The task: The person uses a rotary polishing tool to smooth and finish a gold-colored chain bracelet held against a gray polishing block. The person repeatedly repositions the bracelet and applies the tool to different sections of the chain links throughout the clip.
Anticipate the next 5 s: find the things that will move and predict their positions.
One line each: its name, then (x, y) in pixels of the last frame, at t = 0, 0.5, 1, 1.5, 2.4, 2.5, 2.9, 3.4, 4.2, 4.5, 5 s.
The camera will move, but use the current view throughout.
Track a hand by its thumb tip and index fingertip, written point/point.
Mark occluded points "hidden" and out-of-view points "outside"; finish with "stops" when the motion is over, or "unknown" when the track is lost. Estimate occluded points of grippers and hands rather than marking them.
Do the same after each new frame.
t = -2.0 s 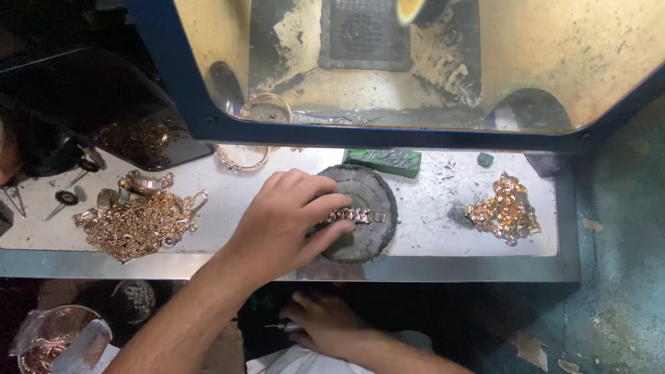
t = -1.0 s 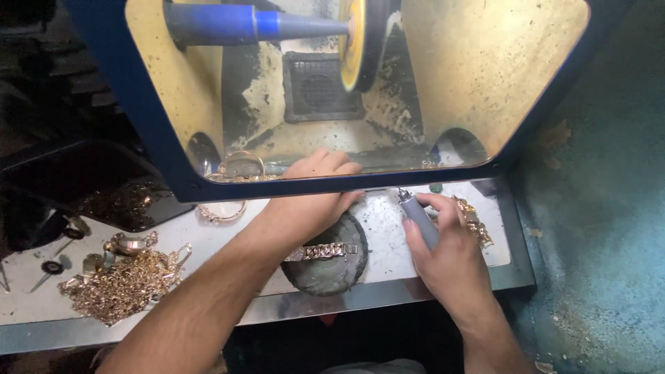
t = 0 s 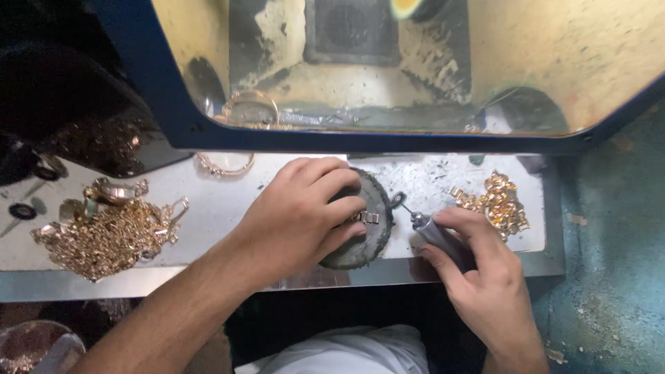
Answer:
gray rotary polishing tool: (441, 240) (430, 242) (424, 242) (426, 245) (424, 245) (425, 245) (425, 246) (427, 245) (435, 248) (428, 247) (433, 243)
right hand: (427, 248)/(438, 220) (411, 248)/(422, 228) (409, 248)/(418, 228) (409, 253)/(419, 229) (407, 250)/(419, 230) (407, 250)/(419, 231) (409, 256)/(419, 233) (407, 252)/(417, 231) (418, 252)/(431, 232) (408, 253)/(423, 233) (417, 246)/(430, 229)

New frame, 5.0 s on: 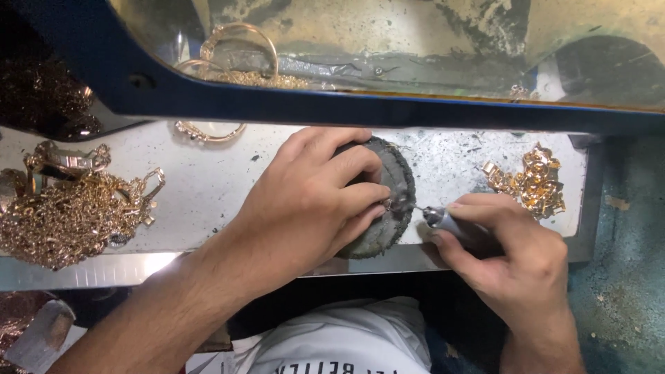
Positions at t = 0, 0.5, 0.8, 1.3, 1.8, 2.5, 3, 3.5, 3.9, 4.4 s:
gold chain bracelet: (386, 205) (385, 203) (388, 205) (387, 204) (389, 203) (388, 204) (365, 208) (351, 205) (371, 250) (376, 243)
gray rotary polishing tool: (458, 230) (455, 233) (465, 230) (456, 234) (457, 230) (456, 236) (490, 232) (400, 203) (435, 227) (460, 229)
left hand: (378, 205)/(380, 198) (377, 203)/(378, 199) (377, 205)/(377, 199) (380, 203)/(375, 197) (380, 204)/(376, 200) (382, 203)/(379, 196) (365, 232)/(390, 180) (323, 201)/(319, 184) (370, 238)/(372, 223) (376, 235)/(380, 219)
right hand: (439, 231)/(457, 213) (430, 239)/(452, 220) (441, 232)/(464, 211) (430, 237)/(452, 219) (433, 232)/(453, 213) (431, 239)/(451, 223) (471, 233)/(496, 207) (368, 214)/(379, 171) (369, 246)/(395, 196) (406, 236)/(413, 188)

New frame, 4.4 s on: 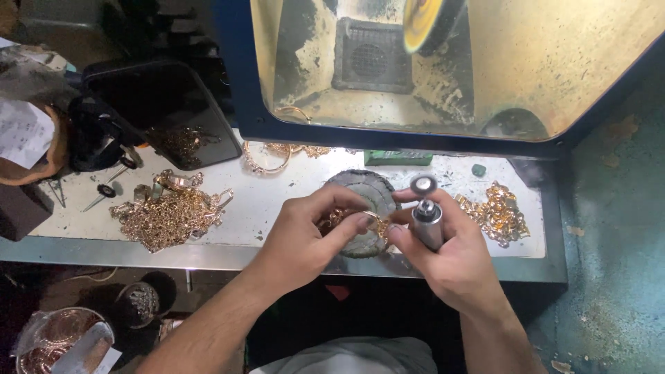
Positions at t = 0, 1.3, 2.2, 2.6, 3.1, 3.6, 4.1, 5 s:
gold chain bracelet: (366, 220) (363, 211) (381, 205) (380, 204) (375, 204) (378, 202) (374, 202) (372, 203)
gray rotary polishing tool: (428, 225) (413, 207) (444, 217) (436, 230) (430, 231) (472, 214) (420, 210) (410, 194)
left hand: (367, 219)/(371, 212) (370, 228)/(373, 207) (376, 220)/(387, 206) (377, 214)/(383, 207) (379, 215)/(374, 205) (374, 212)/(379, 202) (376, 210)/(366, 202) (376, 219)/(380, 197)
right hand: (391, 230)/(395, 200) (389, 219)/(416, 185) (427, 227)/(445, 198) (415, 231)/(434, 214) (410, 232)/(425, 212) (449, 212)/(469, 191) (397, 221)/(400, 178) (400, 210)/(407, 170)

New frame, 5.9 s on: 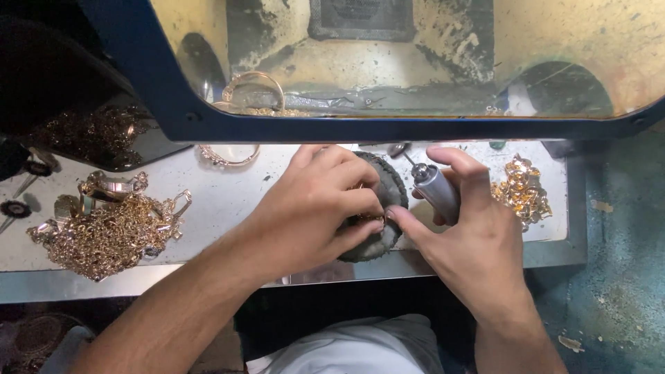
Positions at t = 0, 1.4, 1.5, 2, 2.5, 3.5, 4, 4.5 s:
gold chain bracelet: (372, 216) (367, 192) (364, 190) (366, 193) (371, 206) (375, 205) (380, 210) (371, 207)
gray rotary polishing tool: (436, 191) (445, 225) (444, 225) (440, 229) (444, 223) (442, 226) (461, 201) (435, 191)
left hand: (378, 226)/(371, 219) (377, 215)/(380, 211) (375, 212)/(373, 213) (370, 217)/(370, 216) (366, 221)/(363, 204) (368, 214)/(390, 196) (387, 224)/(402, 185) (393, 239)/(397, 190)
right hand: (394, 215)/(438, 156) (422, 230)/(439, 207) (423, 231)/(438, 208) (420, 235)/(434, 214) (426, 231)/(443, 207) (423, 230)/(438, 212) (425, 210)/(438, 169) (402, 208)/(418, 156)

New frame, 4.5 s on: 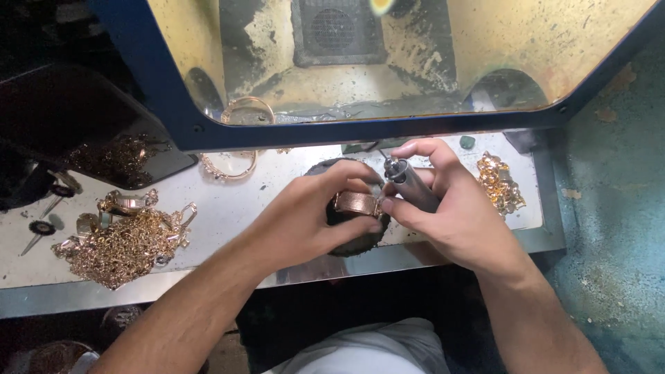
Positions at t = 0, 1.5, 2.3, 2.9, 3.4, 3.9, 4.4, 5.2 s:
gold chain bracelet: (356, 204) (363, 207) (362, 198) (358, 193) (360, 190) (362, 195) (371, 203) (392, 212)
gray rotary polishing tool: (412, 186) (441, 161) (430, 216) (426, 219) (427, 215) (428, 216) (459, 207) (438, 210)
left hand: (377, 229)/(376, 185) (369, 207)/(366, 204) (367, 209)/(370, 201) (361, 204)/(369, 201) (360, 205)/(369, 202) (361, 206)/(371, 201) (361, 203)/(363, 204) (388, 212)/(393, 208)
right hand: (385, 203)/(394, 157) (420, 164)/(459, 161) (411, 218)/(422, 199) (406, 222)/(421, 205) (408, 219)/(421, 202) (411, 218)/(423, 203) (427, 210)/(451, 185) (398, 223)/(412, 183)

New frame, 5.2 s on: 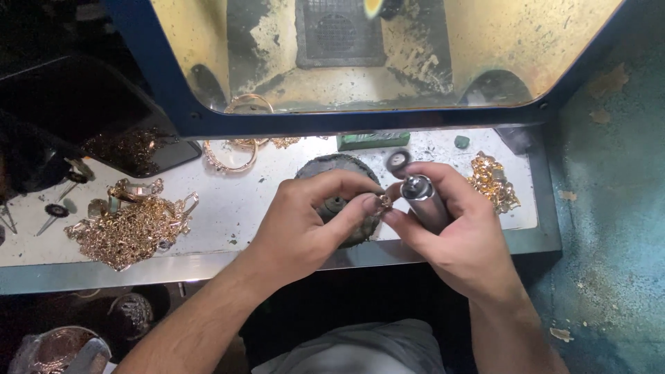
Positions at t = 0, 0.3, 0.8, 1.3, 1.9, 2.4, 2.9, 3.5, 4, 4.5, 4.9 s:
gold chain bracelet: (380, 203) (390, 210) (373, 212) (383, 200) (381, 217) (381, 217) (364, 205) (362, 204) (365, 202) (361, 201) (360, 204)
gray rotary polishing tool: (426, 203) (432, 198) (421, 196) (450, 210) (457, 205) (449, 201) (418, 191) (398, 179) (398, 179) (424, 175) (424, 189)
left hand: (374, 200)/(380, 197) (375, 223)/(372, 207) (370, 214)/(378, 206) (384, 200)/(384, 209) (389, 214)/(389, 204) (383, 215)/(384, 206) (353, 206)/(365, 199) (362, 220)/(366, 202) (364, 207)/(344, 202) (357, 202)/(359, 200) (350, 204)/(360, 201)
right hand: (387, 214)/(402, 176) (410, 212)/(409, 180) (394, 207)/(391, 181) (399, 215)/(425, 181) (416, 208)/(426, 174) (401, 218)/(418, 171) (386, 198)/(400, 171) (379, 204)/(387, 154) (375, 202)/(390, 155) (404, 175)/(427, 155) (410, 194)/(425, 175)

